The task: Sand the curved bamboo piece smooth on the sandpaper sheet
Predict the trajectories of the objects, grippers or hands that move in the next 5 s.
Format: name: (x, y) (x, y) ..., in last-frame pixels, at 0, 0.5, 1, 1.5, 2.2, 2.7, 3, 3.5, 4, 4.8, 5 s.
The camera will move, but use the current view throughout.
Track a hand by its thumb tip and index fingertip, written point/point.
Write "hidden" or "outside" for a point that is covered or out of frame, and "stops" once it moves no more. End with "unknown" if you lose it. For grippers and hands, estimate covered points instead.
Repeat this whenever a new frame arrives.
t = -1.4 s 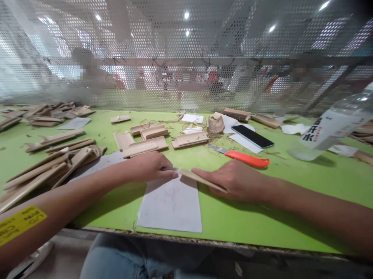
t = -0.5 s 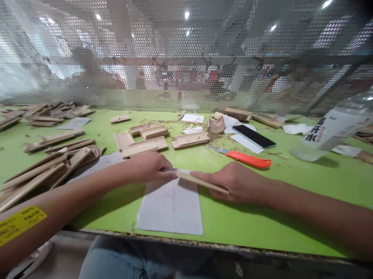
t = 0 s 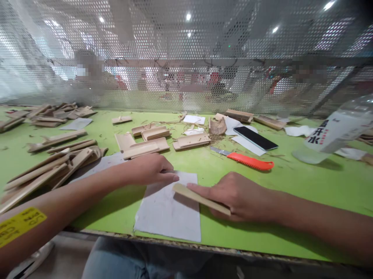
curved bamboo piece: (202, 200) (204, 182) (205, 194) (205, 183) (208, 172) (206, 175) (204, 181) (204, 187) (203, 193) (202, 201) (203, 177)
right hand: (209, 196)/(188, 181) (211, 194)/(191, 180) (212, 196)/(190, 181) (213, 195)/(191, 181) (207, 181)/(211, 186) (210, 188)/(218, 199) (206, 189)/(207, 193) (218, 193)/(190, 183) (213, 194)/(189, 186) (213, 193)/(188, 188) (214, 187)/(190, 181)

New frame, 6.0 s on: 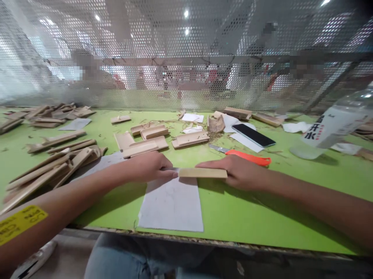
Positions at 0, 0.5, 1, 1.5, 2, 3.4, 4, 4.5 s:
curved bamboo piece: (203, 173) (201, 194) (202, 177) (202, 191) (202, 185) (202, 182) (202, 179) (200, 185)
right hand: (216, 181)/(192, 175) (214, 186)/(190, 182) (215, 183)/(192, 179) (215, 186)/(191, 182) (215, 187)/(192, 183) (216, 186)/(191, 181) (217, 186)/(191, 180) (213, 186)/(195, 181)

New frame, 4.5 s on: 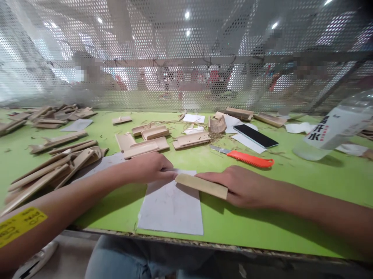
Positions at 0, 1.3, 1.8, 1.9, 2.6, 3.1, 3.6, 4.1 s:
curved bamboo piece: (202, 186) (205, 179) (204, 191) (204, 188) (205, 178) (204, 191) (205, 179) (204, 192)
right hand: (215, 188)/(196, 182) (212, 193)/(222, 199) (213, 196)/(222, 201) (213, 196)/(222, 201) (213, 193)/(221, 199) (213, 196)/(221, 201) (213, 193)/(221, 198) (215, 197)/(221, 200)

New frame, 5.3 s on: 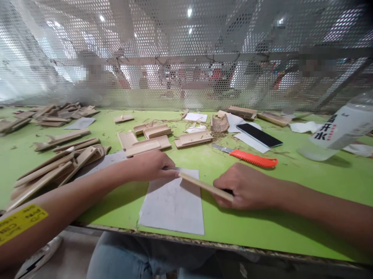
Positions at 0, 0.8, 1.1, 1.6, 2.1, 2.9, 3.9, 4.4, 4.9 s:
curved bamboo piece: (206, 188) (204, 180) (206, 181) (206, 194) (206, 179) (208, 197) (207, 192) (207, 165) (209, 183)
right hand: (219, 193)/(228, 200) (217, 195)/(227, 201) (217, 194)/(227, 200) (216, 196)/(226, 203) (216, 193)/(226, 199) (218, 199)/(228, 204) (218, 196)/(226, 202) (213, 181)/(230, 195) (220, 199)/(233, 214)

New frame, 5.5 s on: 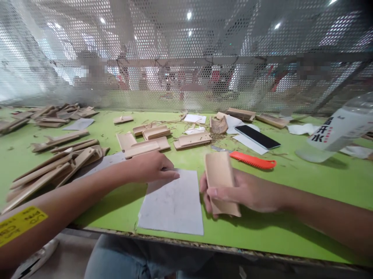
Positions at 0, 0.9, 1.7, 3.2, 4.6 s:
curved bamboo piece: (221, 184) (219, 192) (222, 194) (211, 207) (209, 171)
right hand: (208, 193)/(204, 194) (213, 218)/(212, 219) (211, 208)/(203, 216) (209, 194)/(207, 208) (205, 177)/(206, 180)

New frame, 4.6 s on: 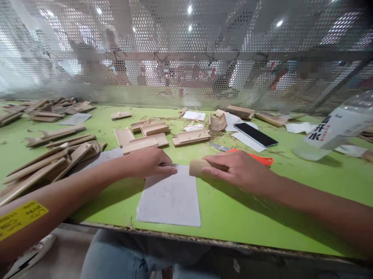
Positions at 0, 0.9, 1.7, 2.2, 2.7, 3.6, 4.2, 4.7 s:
curved bamboo piece: (207, 168) (205, 175) (202, 185) (207, 168) (202, 181) (200, 182) (200, 183) (205, 174)
right hand: (204, 173)/(205, 177) (206, 177)/(207, 177) (205, 186)/(198, 177) (206, 174)/(200, 168) (205, 183)/(198, 172) (205, 184)/(198, 173) (205, 184)/(201, 175) (206, 179)/(203, 179)

